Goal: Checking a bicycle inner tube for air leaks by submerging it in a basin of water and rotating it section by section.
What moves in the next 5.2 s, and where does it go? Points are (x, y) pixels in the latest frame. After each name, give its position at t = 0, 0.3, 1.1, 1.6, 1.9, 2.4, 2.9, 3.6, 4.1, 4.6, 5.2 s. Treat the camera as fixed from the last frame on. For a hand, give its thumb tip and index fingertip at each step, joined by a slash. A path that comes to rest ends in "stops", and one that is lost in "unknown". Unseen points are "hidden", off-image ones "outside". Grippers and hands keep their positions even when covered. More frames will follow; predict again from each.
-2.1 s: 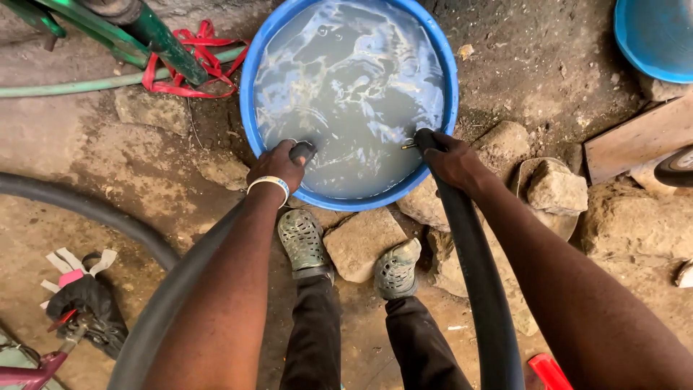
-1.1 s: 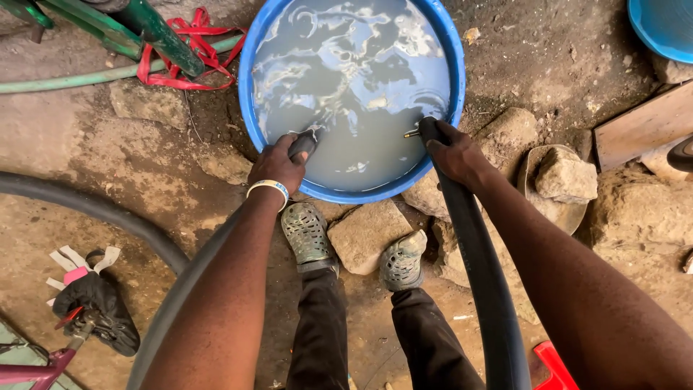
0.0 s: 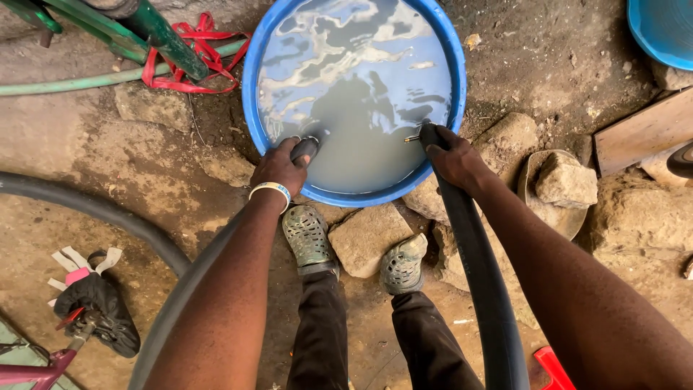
black bicycle inner tube: (471, 236) (470, 237) (469, 238) (466, 239) (430, 157) (435, 122) (385, 114) (497, 231) (491, 230) stops
left hand: (303, 154)/(296, 140) (304, 156)/(296, 141) (303, 156)/(295, 141) (306, 156)/(296, 140) (299, 200)/(299, 174) (264, 227)/(258, 203) (268, 195)/(252, 194) (284, 158)/(280, 156) stops
right hand: (420, 151)/(430, 128) (423, 151)/(433, 129) (419, 152)/(430, 130) (424, 151)/(433, 130) (467, 160)/(470, 180) (519, 142)/(514, 114) (470, 178)/(491, 182) (432, 156)/(438, 136) (432, 168)/(428, 155) (431, 168)/(428, 154) (432, 170)/(427, 161)

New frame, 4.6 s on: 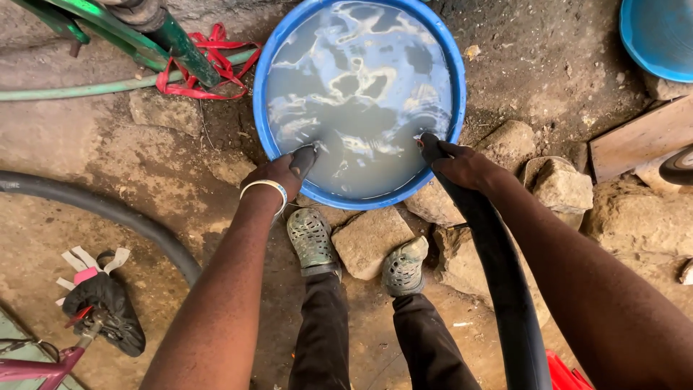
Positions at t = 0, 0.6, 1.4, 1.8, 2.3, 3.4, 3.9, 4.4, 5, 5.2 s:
black bicycle inner tube: (489, 233) (489, 235) (489, 236) (488, 237) (410, 140) (520, 232) (515, 233) (502, 229) (492, 231) (492, 228)
left hand: (292, 165)/(289, 158) (293, 165)/(289, 157) (293, 165)/(289, 157) (292, 164)/(287, 155) (270, 203)/(283, 165) (280, 199)/(267, 188) (293, 187)/(274, 177) (294, 188)/(277, 180) (300, 193)/(284, 189) (297, 183)/(276, 170)
right hand: (433, 174)/(430, 160) (434, 175)/(429, 166) (425, 167)/(432, 146) (428, 172)/(438, 148) (510, 169)/(504, 185) (451, 184)/(455, 163) (439, 171)/(443, 150) (435, 169)/(442, 151) (429, 176)/(435, 158) (431, 181)/(437, 163)

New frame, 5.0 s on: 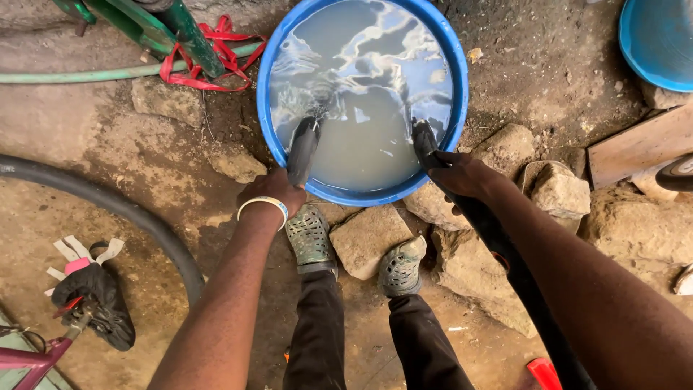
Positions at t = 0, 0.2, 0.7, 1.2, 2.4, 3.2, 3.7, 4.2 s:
black bicycle inner tube: (489, 230) (490, 227) (495, 224) (497, 224) (496, 225) (420, 124) (391, 134) (403, 127)
left hand: (299, 186)/(282, 182) (296, 175)/(275, 163) (294, 145)/(289, 141) (297, 156)/(293, 152) (300, 159)/(297, 152) (281, 180)/(282, 146) (319, 174)/(325, 133) (254, 217)/(248, 194)
right hand: (428, 174)/(435, 157) (430, 178)/(436, 162) (433, 172)/(439, 158) (434, 172)/(441, 156) (433, 171)/(441, 156) (461, 154)/(468, 174) (427, 154)/(441, 126) (496, 157)/(497, 147)

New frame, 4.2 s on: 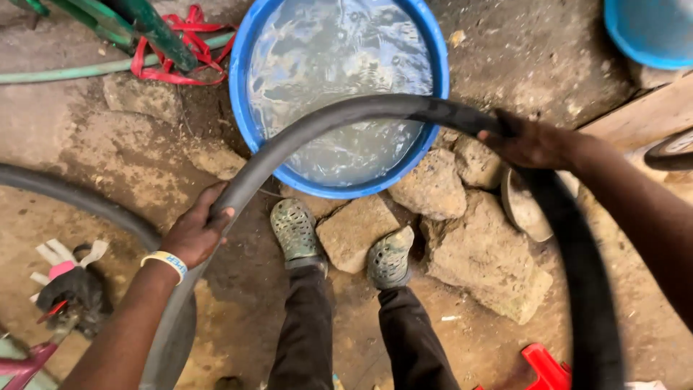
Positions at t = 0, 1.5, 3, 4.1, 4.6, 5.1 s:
black bicycle inner tube: (384, 106) (500, 218) (499, 223) (401, 116) (404, 72) (389, 109)
left hand: (234, 206)/(228, 182) (262, 144)/(253, 143) (257, 142)/(249, 137) (246, 148)/(239, 130) (283, 147)/(289, 116) (319, 152)/(324, 119)
right hand: (483, 134)/(484, 125) (423, 142)/(429, 120) (422, 142)/(428, 118) (432, 165)/(445, 154) (486, 121)/(485, 114) (449, 117)/(432, 96)

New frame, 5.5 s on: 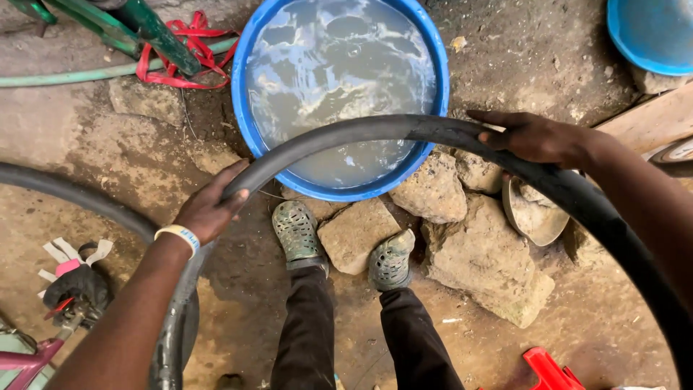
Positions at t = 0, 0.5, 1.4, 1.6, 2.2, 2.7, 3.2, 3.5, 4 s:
black bicycle inner tube: (379, 128) (490, 208) (485, 208) (486, 209) (486, 206) (485, 206) (482, 205) (389, 132) (361, 142)
left hand: (249, 189)/(245, 162) (275, 159)/(271, 142) (274, 160)/(269, 143) (275, 163)/(269, 145) (277, 160)/(271, 142) (278, 161)/(272, 144) (276, 164)/(271, 145) (265, 185)/(258, 155) (314, 182)/(316, 144)
right hand: (484, 138)/(463, 111) (425, 149)/(421, 131) (421, 148)/(419, 131) (422, 149)/(420, 131) (421, 149)/(420, 132) (422, 149)/(420, 131) (421, 150)/(418, 132) (449, 132)/(452, 149) (413, 153)/(410, 113)

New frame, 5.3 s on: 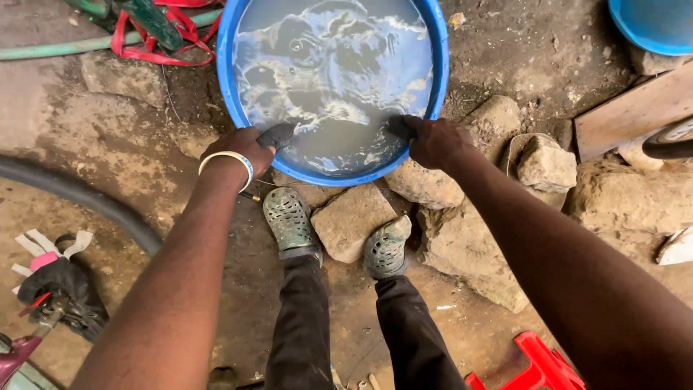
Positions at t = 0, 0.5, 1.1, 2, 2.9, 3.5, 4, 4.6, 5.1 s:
black bicycle inner tube: (401, 127) (398, 127) (400, 127) (398, 128) (395, 126) (359, 113) (366, 120) (361, 121) (408, 121)
left hand: (271, 149)/(258, 139) (274, 149)/(259, 139) (272, 151)/(259, 139) (273, 151)/(259, 138) (273, 154)/(262, 140) (261, 179)/(268, 140) (285, 177)/(280, 140) (270, 163)/(270, 145) (277, 154)/(274, 143)
right hand: (410, 141)/(401, 122) (404, 144)/(398, 122) (407, 142)/(402, 120) (404, 143)/(400, 120) (400, 144)/(396, 121) (447, 118)/(446, 141) (475, 126)/(447, 103) (447, 136)/(434, 120) (429, 131)/(421, 117)

